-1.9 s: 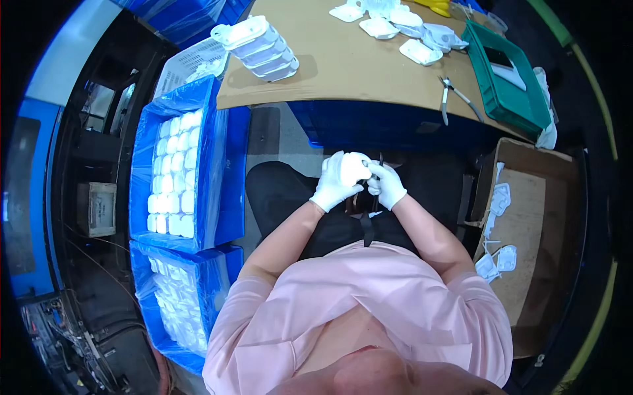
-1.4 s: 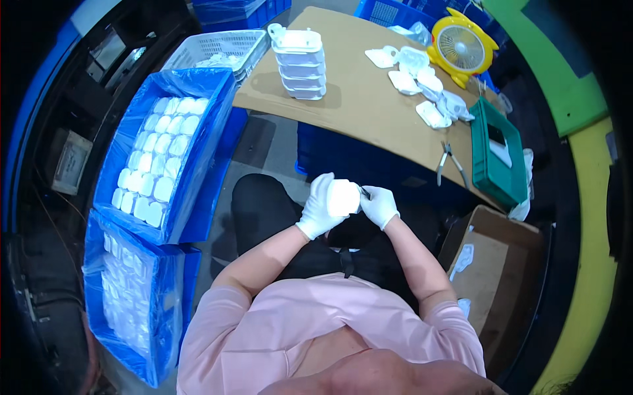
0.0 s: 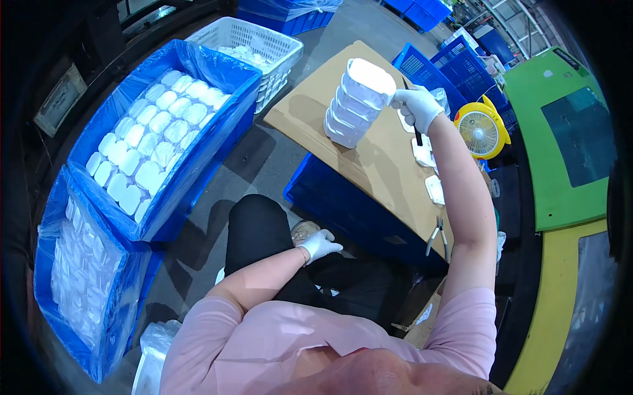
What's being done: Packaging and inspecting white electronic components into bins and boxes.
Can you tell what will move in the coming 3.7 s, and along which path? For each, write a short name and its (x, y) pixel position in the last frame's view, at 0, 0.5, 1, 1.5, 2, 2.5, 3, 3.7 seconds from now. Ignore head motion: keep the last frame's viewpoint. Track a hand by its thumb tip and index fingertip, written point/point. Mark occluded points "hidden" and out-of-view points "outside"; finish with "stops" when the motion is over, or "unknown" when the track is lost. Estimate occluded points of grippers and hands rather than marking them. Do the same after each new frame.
white plastic cover: (371, 79) (367, 80) (367, 80) (367, 80) (367, 80) (347, 80) (234, 60) (40, 228)
stack of white plastic covers: (351, 116) (351, 116) (351, 116) (351, 116) (351, 116) (335, 120) (239, 117) (80, 248)
black trimming knife: (414, 118) (415, 158) (415, 181) (415, 186) hidden hidden hidden hidden
left hand: (341, 249)/(330, 242) (341, 247)/(331, 240) (342, 245)/(330, 248) (323, 186)/(321, 181) (329, 69)/(327, 101) (329, 126)/(333, 84) (228, 122)/(218, 75) (36, 243)/(65, 230)
right hand: (390, 98)/(394, 102) (408, 113)/(405, 116) (405, 159)/(411, 152) (405, 116)/(385, 128) (384, 96)/(361, 113) (359, 91)/(338, 107) (257, 70)/(240, 96) (64, 197)/(81, 214)

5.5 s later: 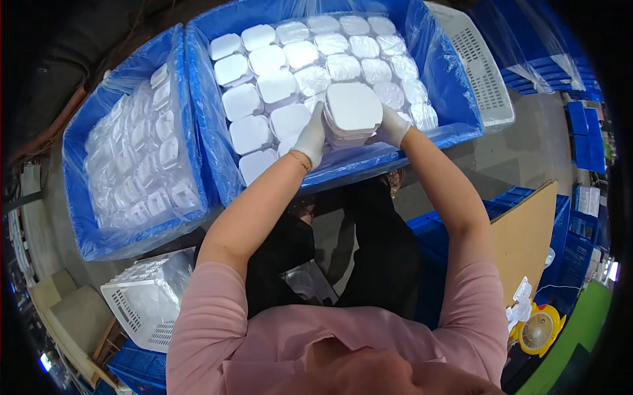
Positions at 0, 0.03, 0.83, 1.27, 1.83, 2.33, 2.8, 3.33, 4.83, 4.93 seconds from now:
white plastic cover: (353, 106) (357, 106) (347, 125) (347, 89) (335, 95) (334, 98) (327, 69) (321, 59) (310, 35) (306, 39)
stack of white plastic covers: (349, 130) (353, 132) (347, 135) (343, 101) (333, 105) (332, 107) (325, 79) (318, 69) (308, 47) (304, 51)
left hand: (321, 99)/(336, 108) (322, 100)/(336, 109) (320, 108)/(335, 116) (310, 74)/(329, 84) (307, 78)/(321, 88) (304, 72)/(324, 82) (291, 58)/(312, 61) (283, 57)/(308, 55) (348, 105)/(344, 97) (349, 125)/(348, 114)
right hand: (363, 101)/(350, 105) (362, 103)/(350, 106) (356, 125)/(354, 108) (353, 79)/(344, 76) (348, 76)/(341, 86) (350, 69)/(347, 87) (344, 43)/(337, 60) (337, 37)/(328, 50) (316, 24)/(314, 28) (312, 28)/(312, 33)

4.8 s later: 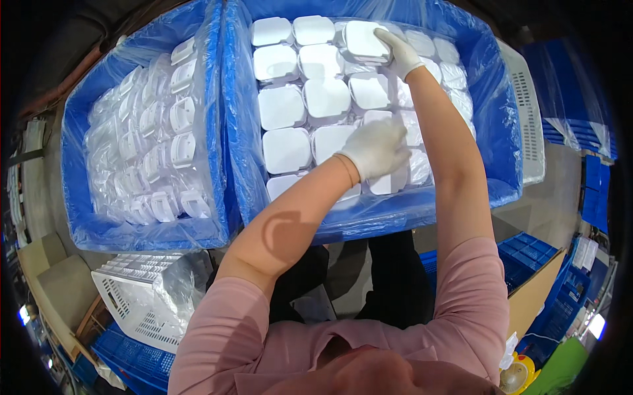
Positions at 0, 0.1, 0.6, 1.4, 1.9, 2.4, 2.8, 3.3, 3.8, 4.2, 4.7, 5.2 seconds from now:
white plastic cover: (367, 39) (360, 43) (364, 49) (353, 48) (355, 46) (365, 23) (354, 24) stops
left hand: (403, 141)/(398, 129) (397, 162)/(396, 147) (392, 160)/(387, 155) (394, 166)/(386, 155) (396, 165)/(392, 157) (395, 168)/(392, 161) (395, 171)/(392, 159) (394, 171)/(394, 164) (397, 172)/(393, 165) (392, 168)/(389, 163) (366, 151)/(364, 140) (362, 155)/(358, 141)
right hand: (378, 30)/(372, 33) (371, 34)/(368, 37) (370, 40)/(375, 43) (351, 73)/(336, 37) (352, 67)/(342, 38) (356, 34)/(350, 11) (348, 34)/(341, 14) (345, 47)/(338, 20) (343, 43)/(336, 19) (350, 41)/(349, 18) (397, 129)/(401, 112) (388, 129)/(381, 111)

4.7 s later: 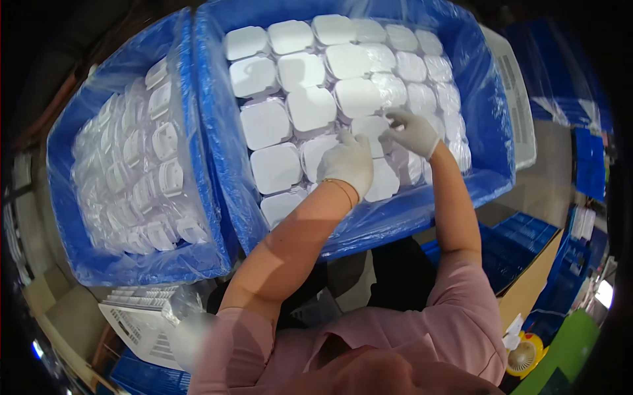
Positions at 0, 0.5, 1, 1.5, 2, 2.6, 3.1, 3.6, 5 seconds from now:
left hand: (356, 158)/(352, 146) (352, 163)/(346, 148) (351, 174)/(344, 147) (351, 167)/(344, 142) (345, 160)/(351, 141) (348, 162)/(354, 141) (359, 151)/(355, 137) (360, 142)/(346, 116) (351, 118)/(325, 85)
right hand: (385, 131)/(388, 112) (376, 132)/(367, 113) (373, 132)/(365, 112) (385, 116)/(380, 104) (368, 152)/(378, 102) (404, 128)/(397, 119) (403, 103)/(407, 89) (375, 156)/(375, 136) (399, 186)/(402, 180)

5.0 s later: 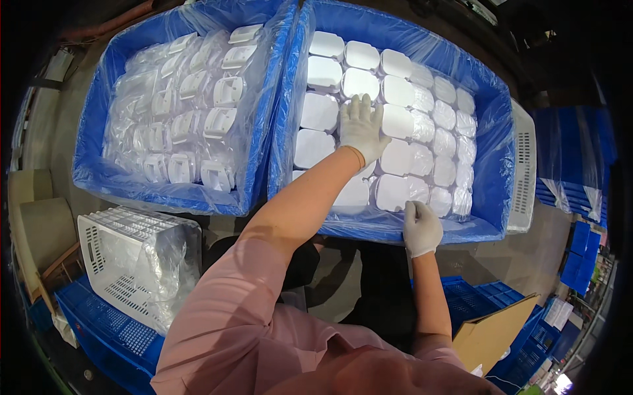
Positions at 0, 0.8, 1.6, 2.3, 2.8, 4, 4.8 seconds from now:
left hand: (388, 137)/(377, 104) (382, 132)/(357, 99) (380, 127)/(358, 94) (418, 227)/(430, 210) (199, 196)/(197, 160) (201, 197)/(204, 172) (202, 195)/(202, 174)
right hand: (410, 203)/(413, 200) (415, 197)/(412, 200) (414, 197)/(412, 201) (411, 198)/(411, 198) (413, 191)/(411, 193) (359, 173)/(357, 162) (371, 170)/(374, 167)

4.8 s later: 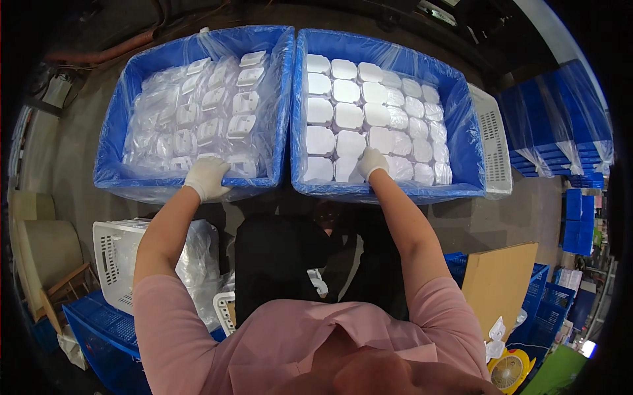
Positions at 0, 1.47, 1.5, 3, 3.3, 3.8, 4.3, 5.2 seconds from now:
left hand: (226, 188)/(225, 170) (224, 190)/(224, 172) (224, 190)/(224, 172) (234, 180)/(223, 171) (237, 176)/(224, 167) (230, 181)/(217, 174) (235, 176)/(232, 163) (361, 230)/(375, 212)
right hand: (362, 158)/(364, 156) (352, 150)/(351, 138) (352, 151)/(350, 138) (391, 275)/(416, 255) (396, 303)/(425, 289) (404, 316)/(431, 306) (394, 366)/(418, 368) (367, 379)/(368, 381)

